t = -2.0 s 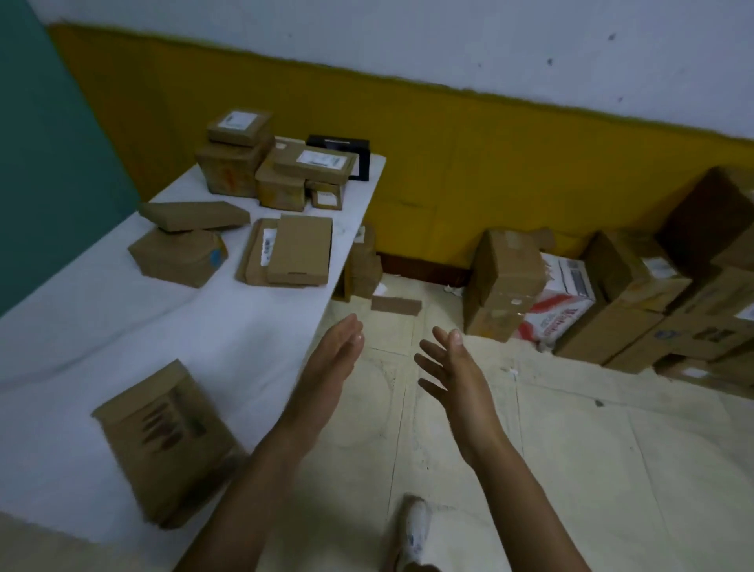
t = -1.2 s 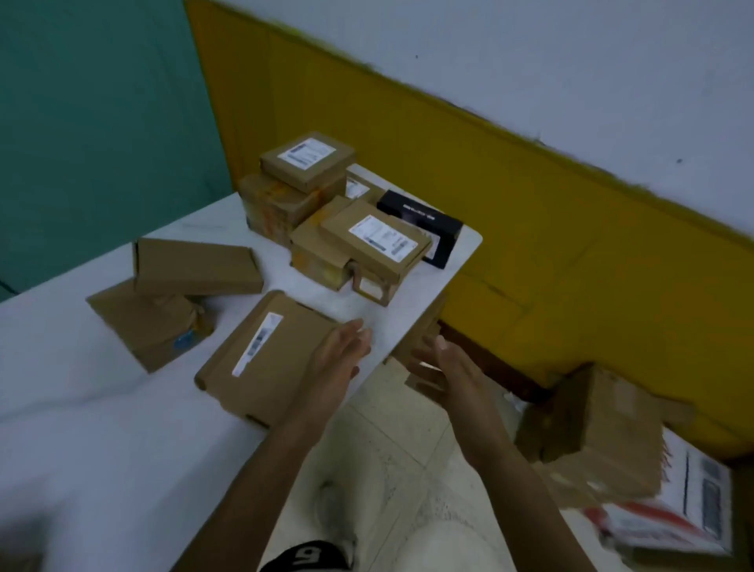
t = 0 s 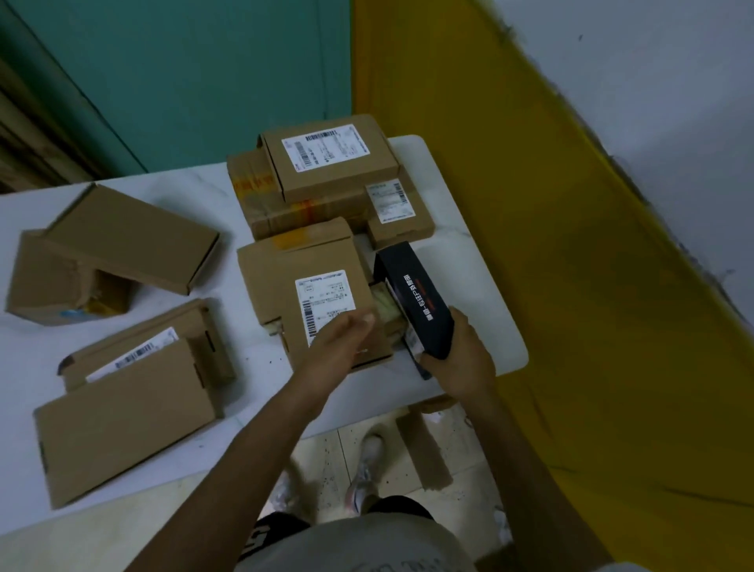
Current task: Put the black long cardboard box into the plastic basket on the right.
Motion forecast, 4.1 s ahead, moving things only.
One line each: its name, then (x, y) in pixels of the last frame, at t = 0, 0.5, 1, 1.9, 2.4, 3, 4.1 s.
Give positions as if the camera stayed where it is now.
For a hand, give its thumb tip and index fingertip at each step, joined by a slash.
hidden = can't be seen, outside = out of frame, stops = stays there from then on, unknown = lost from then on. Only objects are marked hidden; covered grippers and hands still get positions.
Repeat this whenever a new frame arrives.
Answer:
long black cardboard box: (412, 307) (424, 283) (312, 215) (111, 282) (104, 221) (49, 238) outside
left hand: (371, 315)/(379, 310) (451, 297)/(447, 297) (275, 257)/(294, 242) (33, 326)/(36, 276) outside (10, 409)/outside outside
right hand: (416, 356)/(445, 309) (448, 350)/(468, 303) (399, 298)/(388, 274) (101, 461)/(184, 293) (136, 188)/(171, 141) outside/(15, 72) outside

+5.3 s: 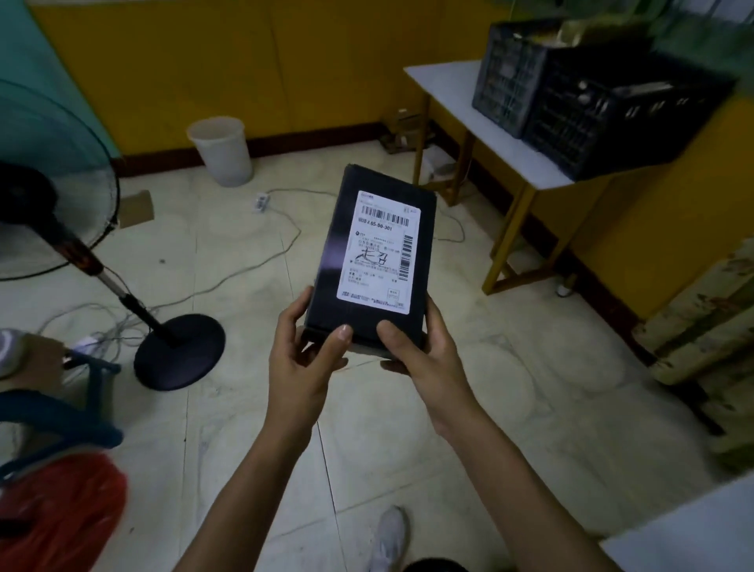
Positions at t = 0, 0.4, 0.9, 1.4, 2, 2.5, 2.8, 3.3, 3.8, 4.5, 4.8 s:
long black cardboard box: (375, 259) (414, 151) (486, 61) (554, 15) (639, 18) (642, 45) (640, 57) (646, 55) (627, 92) (629, 83) (623, 85)
left hand: (345, 331)/(316, 287) (397, 196)/(364, 162) (460, 87)/(450, 72) (534, 39)/(527, 20) (617, 42)/(627, 15) (632, 35)/(637, 43) (629, 52)/(628, 61) (627, 55)/(627, 58) (608, 97)/(608, 102) (617, 81)/(626, 83) (635, 50)/(645, 49)
right hand: (376, 325)/(406, 279) (396, 191)/(421, 177) (464, 80)/(486, 84) (531, 30)/(555, 32) (617, 16)/(626, 30) (626, 53)/(637, 54) (623, 68)/(648, 56) (624, 69)/(636, 56) (608, 95)/(610, 100) (620, 88)/(634, 86) (658, 52)/(659, 59)

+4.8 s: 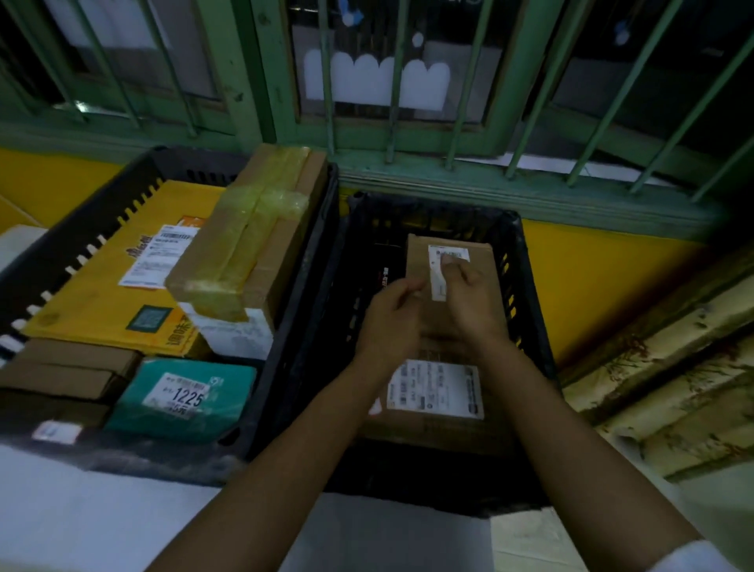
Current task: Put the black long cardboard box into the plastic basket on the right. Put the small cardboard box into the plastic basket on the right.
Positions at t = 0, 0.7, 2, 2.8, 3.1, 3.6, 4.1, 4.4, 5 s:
left hand: (419, 295)/(436, 283) outside unknown
right hand: (443, 261)/(437, 255) outside unknown

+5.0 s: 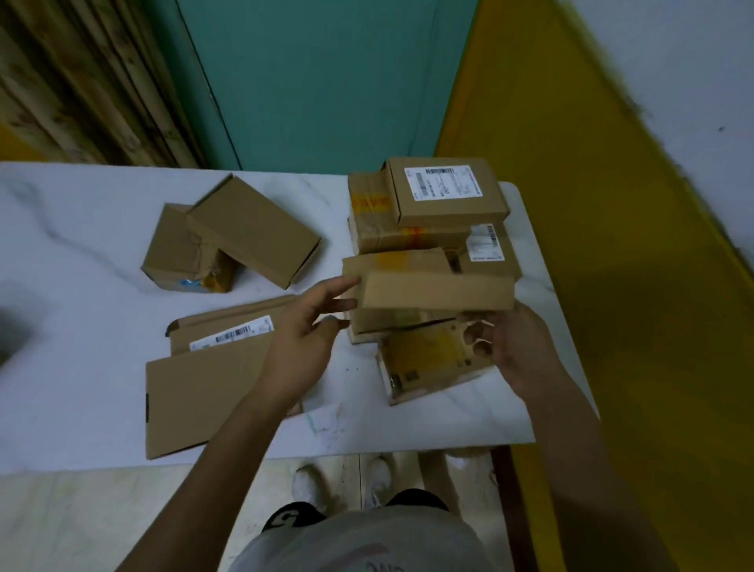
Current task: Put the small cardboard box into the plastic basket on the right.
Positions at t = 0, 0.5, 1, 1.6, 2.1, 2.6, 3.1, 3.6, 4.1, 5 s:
flat brown box with white shipping label: (436, 292) (350, 321) (326, 281) (374, 227) (346, 253) (244, 336) outside outside outside outside
left hand: (333, 317)/(361, 274) (282, 276)/(280, 254) (326, 297)/(328, 266) (294, 322)/(286, 273) (295, 362)/(285, 318) (209, 472)/(190, 426) outside unknown
right hand: (477, 298)/(458, 293) (413, 301)/(398, 308) (330, 305)/(317, 276) (394, 320)/(396, 287) (378, 364)/(394, 297) (301, 418)/(299, 342) outside unknown

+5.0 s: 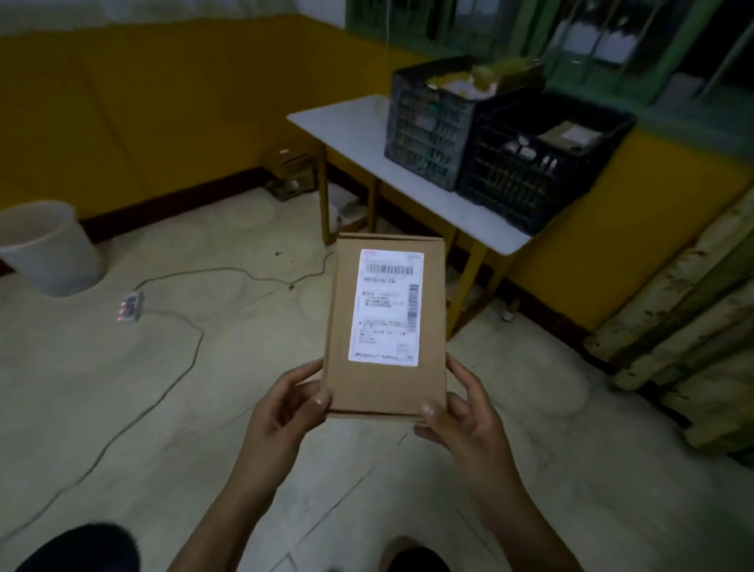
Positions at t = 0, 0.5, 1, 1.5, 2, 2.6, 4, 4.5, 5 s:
flat brown box with white shipping label: (386, 326) (457, 199) (518, 132) (549, 92) (558, 94) (536, 120) (527, 138) (527, 138) hidden
left hand: (324, 399)/(326, 366) (432, 202)/(428, 189) (486, 128)/(488, 125) (521, 92)/(526, 84) (532, 122)/(535, 113) (532, 130)/(538, 132) (546, 84)/(554, 89) (570, 122)/(577, 124) (546, 239)/(546, 246)
right hand: (416, 406)/(437, 361) (484, 219)/(494, 203) (525, 138)/(544, 131) (563, 80)/(567, 80) (580, 61)/(580, 74) (528, 106)/(534, 108) (555, 104)/(551, 100) (565, 132)/(566, 126) (489, 268)/(497, 264)

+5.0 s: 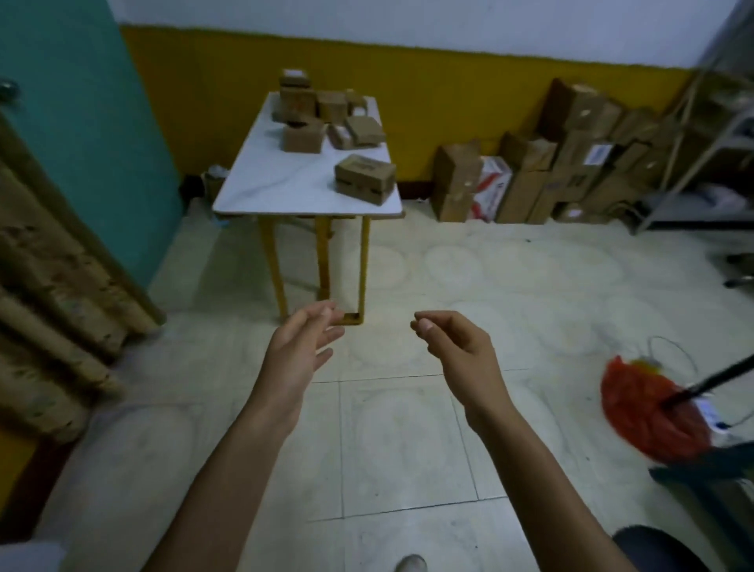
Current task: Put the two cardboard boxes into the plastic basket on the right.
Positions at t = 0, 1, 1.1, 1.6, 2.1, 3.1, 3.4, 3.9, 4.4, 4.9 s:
brown box with wide yellow tape: (332, 106) (332, 106) (332, 106) (332, 106) (332, 106) (332, 106) (332, 106) (332, 106) (334, 97) (348, 77)
left hand: (323, 308)/(338, 302) (536, 185)/(544, 184) (538, 173)/(546, 172) (534, 120)/(515, 125) (486, 106)/(476, 110) (402, 76)/(397, 83) (390, 80)/(387, 86) (354, 95)/(345, 108) (348, 91)/(347, 97) (358, 65)/(351, 71)
right hand: (419, 322)/(411, 317) (611, 189)/(605, 188) (607, 178)/(601, 177) (574, 128)/(569, 132) (512, 99)/(504, 105) (405, 68)/(405, 70) (389, 73)/(388, 74) (353, 71)/(351, 70) (342, 86)/(334, 83) (356, 67)/(354, 63)

